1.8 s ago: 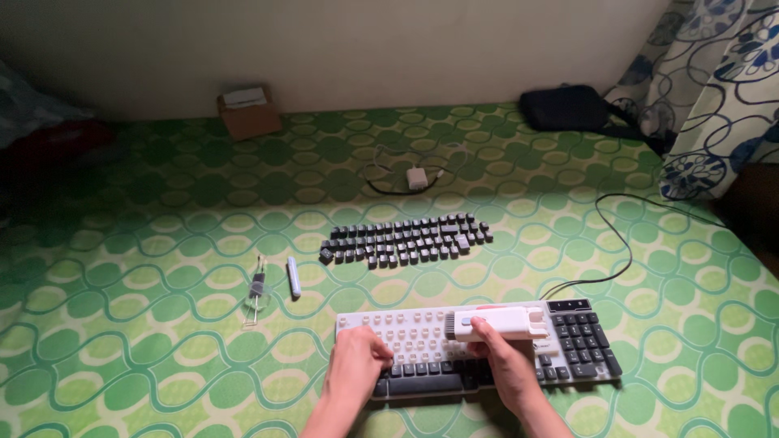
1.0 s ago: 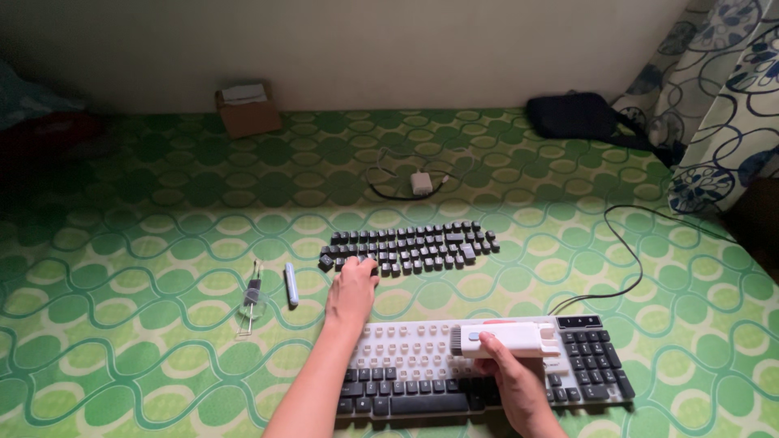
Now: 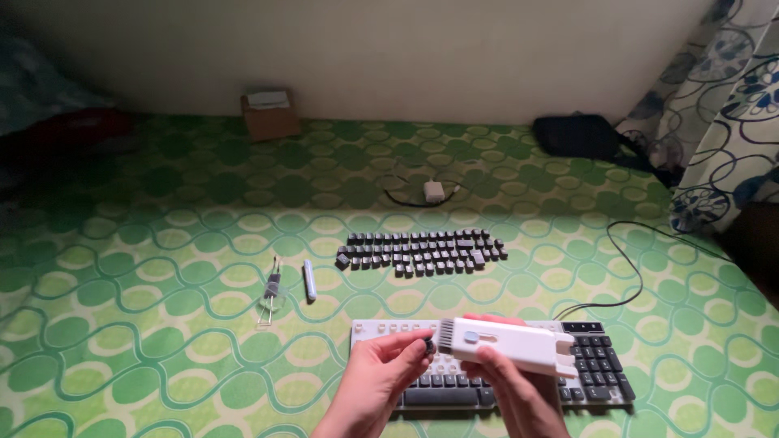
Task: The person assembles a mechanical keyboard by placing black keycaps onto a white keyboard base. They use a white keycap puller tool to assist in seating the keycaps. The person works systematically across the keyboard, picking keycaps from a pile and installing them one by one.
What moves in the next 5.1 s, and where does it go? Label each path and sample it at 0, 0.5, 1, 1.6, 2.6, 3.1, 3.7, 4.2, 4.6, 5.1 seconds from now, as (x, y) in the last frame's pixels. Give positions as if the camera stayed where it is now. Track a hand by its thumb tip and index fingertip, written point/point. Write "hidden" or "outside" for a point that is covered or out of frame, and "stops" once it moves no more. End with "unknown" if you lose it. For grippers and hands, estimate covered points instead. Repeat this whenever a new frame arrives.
white keyboard cleaning brush: (505, 344) (483, 352) (510, 328) (504, 334) (571, 337) (572, 338) (569, 337) (569, 339) (522, 333) (517, 341)
black keycap: (430, 346) (420, 326) (427, 319) (429, 328) (422, 368) stops
black keycap: (399, 271) (399, 271) (399, 271) (399, 271) (399, 271) (399, 271) (407, 269) (408, 272) (434, 328) (445, 331)
left hand: (419, 346)/(432, 333) (414, 324)/(428, 313) (422, 322)/(429, 308) (427, 335)/(431, 319) (415, 369)/(419, 373) (415, 348)/(415, 346) (404, 275)/(399, 270) (409, 275)/(410, 267) (431, 331)/(438, 322) (441, 335)/(449, 326)
right hand: (488, 352)/(485, 326) (452, 362)/(459, 333) (488, 324)/(490, 303) (484, 328)/(484, 314) (543, 325)/(556, 319) (543, 326)/(556, 320) (543, 324)/(555, 319) (541, 327)/(553, 322) (496, 333)/(499, 317) (497, 336)/(492, 327)

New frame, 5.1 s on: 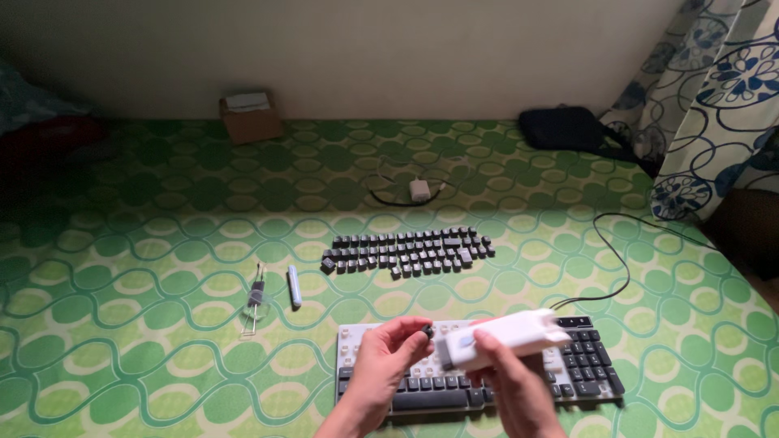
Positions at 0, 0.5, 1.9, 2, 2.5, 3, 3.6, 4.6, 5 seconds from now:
white keyboard cleaning brush: (502, 339) (469, 365) (541, 338) (542, 340) (540, 340) (542, 339) (542, 340) (507, 330) (489, 331)
black keycap: (428, 331) (422, 333) (416, 365) stops
black keycap: (396, 273) (396, 273) (396, 273) (396, 273) (396, 273) (396, 273) (398, 271) (437, 313) (429, 314)
left hand: (424, 336)/(432, 326) (421, 341)/(423, 327) (418, 374)/(416, 364) (417, 375)/(417, 365) (416, 372)/(417, 369) (419, 372)/(417, 363) (396, 280)/(389, 268) (440, 323)/(441, 302) (426, 322)/(434, 306)
right hand: (481, 335)/(476, 325) (449, 363)/(453, 342) (516, 325)/(524, 320) (516, 325)/(524, 319) (515, 327)/(521, 321) (516, 327)/(523, 320) (517, 326)/(524, 319) (479, 328)/(493, 305) (461, 335)/(462, 318)

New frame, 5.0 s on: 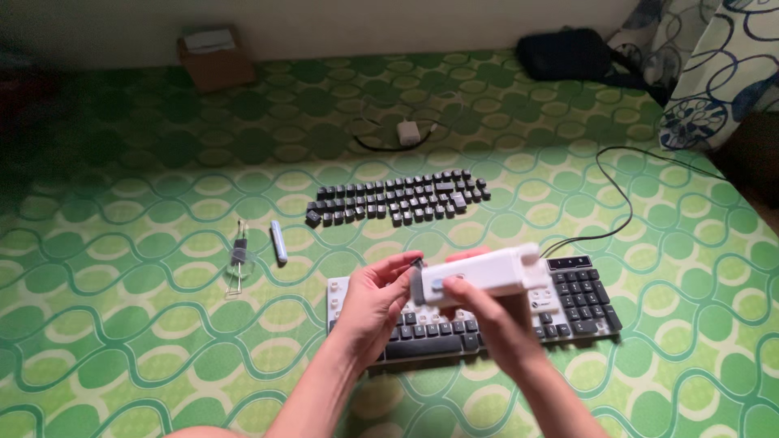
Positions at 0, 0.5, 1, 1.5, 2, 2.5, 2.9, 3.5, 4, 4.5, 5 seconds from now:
white keyboard cleaning brush: (480, 276) (487, 281) (490, 286) (524, 278) (520, 275) (520, 277) (522, 279) (528, 279) (526, 279) (495, 276) (466, 296)
black keycap: (416, 263) (421, 271) (418, 279) (415, 286) (420, 318) stops
black keycap: (397, 219) (397, 219) (397, 219) (397, 219) (397, 219) (397, 219) (397, 219) (398, 215) (402, 214) (424, 290) (413, 281)
left hand: (413, 271)/(421, 254) (419, 276)/(430, 261) (421, 280)/(431, 269) (413, 295)/(412, 278) (414, 323)/(421, 319) (406, 319)/(413, 319) (419, 320)/(425, 321) (397, 224)/(391, 221) (387, 226)/(398, 211) (420, 296)/(428, 283) (413, 283)/(421, 270)
right hand: (450, 283)/(450, 265) (462, 282)/(464, 263) (464, 287)/(467, 266) (499, 272)/(496, 262) (497, 274)/(501, 262) (498, 274)/(503, 263) (499, 276)/(506, 265) (506, 275)/(511, 263) (504, 275)/(507, 265) (475, 275)/(469, 266) (447, 302)/(441, 289)

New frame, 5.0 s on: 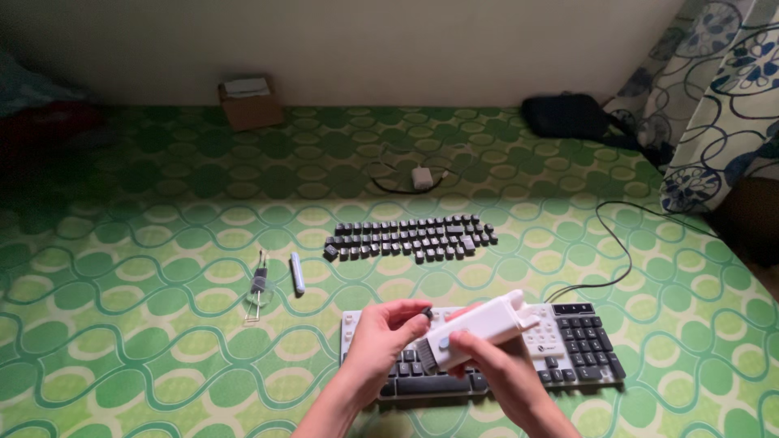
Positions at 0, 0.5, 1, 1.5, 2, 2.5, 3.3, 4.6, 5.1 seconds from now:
white keyboard cleaning brush: (476, 332) (487, 328) (540, 316) (540, 324) (539, 324) (537, 326) (538, 324) (488, 309) (498, 307)
black keycap: (427, 314) (431, 318) (446, 343) (449, 351) (451, 349) stops
black keycap: (420, 257) (420, 257) (420, 257) (420, 257) (420, 257) (420, 257) (420, 251) (430, 317) (437, 319)
left hand: (426, 317)/(434, 305) (433, 321)/(440, 312) (443, 352)/(443, 336) (437, 355)/(439, 358) (436, 345)/(435, 348) (437, 343)/(436, 343) (413, 258)/(416, 257) (416, 313)/(431, 310) (423, 317)/(437, 312)
right hand: (458, 337)/(452, 324) (470, 331)/(467, 316) (517, 312)/(514, 304) (519, 319)/(518, 313) (516, 321)/(517, 311) (516, 323)/(515, 314) (517, 320)/(517, 310) (465, 306)/(462, 298) (473, 308)/(468, 297)

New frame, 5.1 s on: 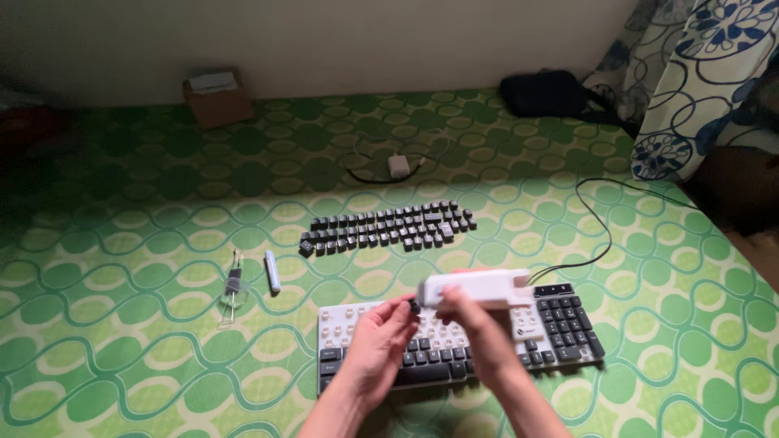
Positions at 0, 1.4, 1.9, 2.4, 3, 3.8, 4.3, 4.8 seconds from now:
white keyboard cleaning brush: (475, 290) (519, 303) (517, 305) (517, 307) (517, 309) (481, 298) (468, 290) (473, 301)
black keycap: (414, 305) (436, 339) (432, 336) stops
black keycap: (409, 245) (409, 245) (409, 245) (409, 238) (402, 274) (413, 297) (415, 288) (414, 287)
left hand: (400, 304)/(415, 298) (431, 340)/(434, 341) (416, 310)/(418, 305) (410, 247)/(403, 242) (400, 279)/(401, 265) (405, 305)/(415, 289) (409, 298)/(418, 280) (414, 297)/(417, 278)
right hand: (449, 292)/(446, 281) (497, 299)/(500, 288) (496, 300)/(497, 287) (496, 302)/(497, 292) (496, 304)/(499, 292) (462, 298)/(462, 282) (446, 301)/(448, 284) (454, 306)/(452, 293)

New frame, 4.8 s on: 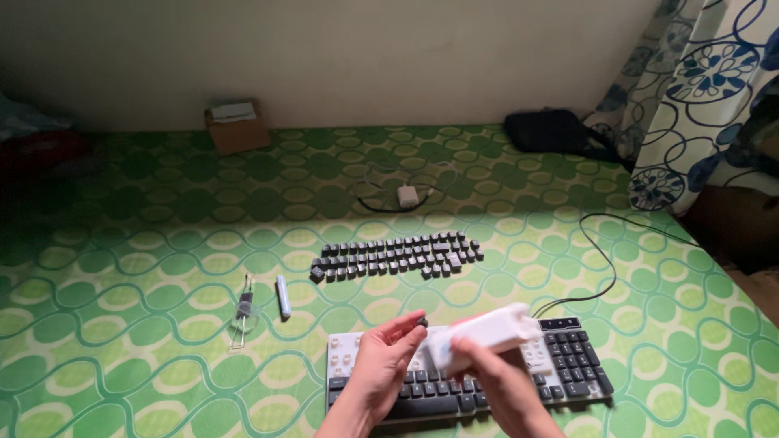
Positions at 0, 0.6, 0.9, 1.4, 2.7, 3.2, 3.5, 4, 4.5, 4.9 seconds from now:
white keyboard cleaning brush: (481, 337) (503, 328) (517, 336) (533, 336) (535, 339) (532, 341) (530, 340) (475, 362) (501, 347) (467, 360)
black keycap: (422, 321) (435, 336) (437, 342) (444, 374) (441, 372) (441, 372) (441, 372) hidden hidden hidden
black keycap: (426, 273) (426, 273) (426, 273) (426, 273) (427, 269) (433, 272) (429, 345) (421, 343) (435, 345) (417, 344)
left hand: (422, 331)/(425, 312) (435, 348)/(434, 304) (438, 354)/(434, 323) (453, 380)/(451, 378) (428, 272)/(420, 270) (430, 280)/(437, 268) (429, 352)/(428, 334) (419, 348)/(424, 336) (427, 353)/(435, 340) (410, 348)/(419, 337)
right hand: (462, 341)/(460, 328) (473, 327)/(478, 311) (492, 332)/(492, 317) (512, 330)/(518, 318) (515, 331)/(518, 319) (510, 332)/(515, 321) (507, 331)/(512, 320) (446, 374)/(445, 353) (476, 342)/(483, 324) (445, 365)/(449, 349)

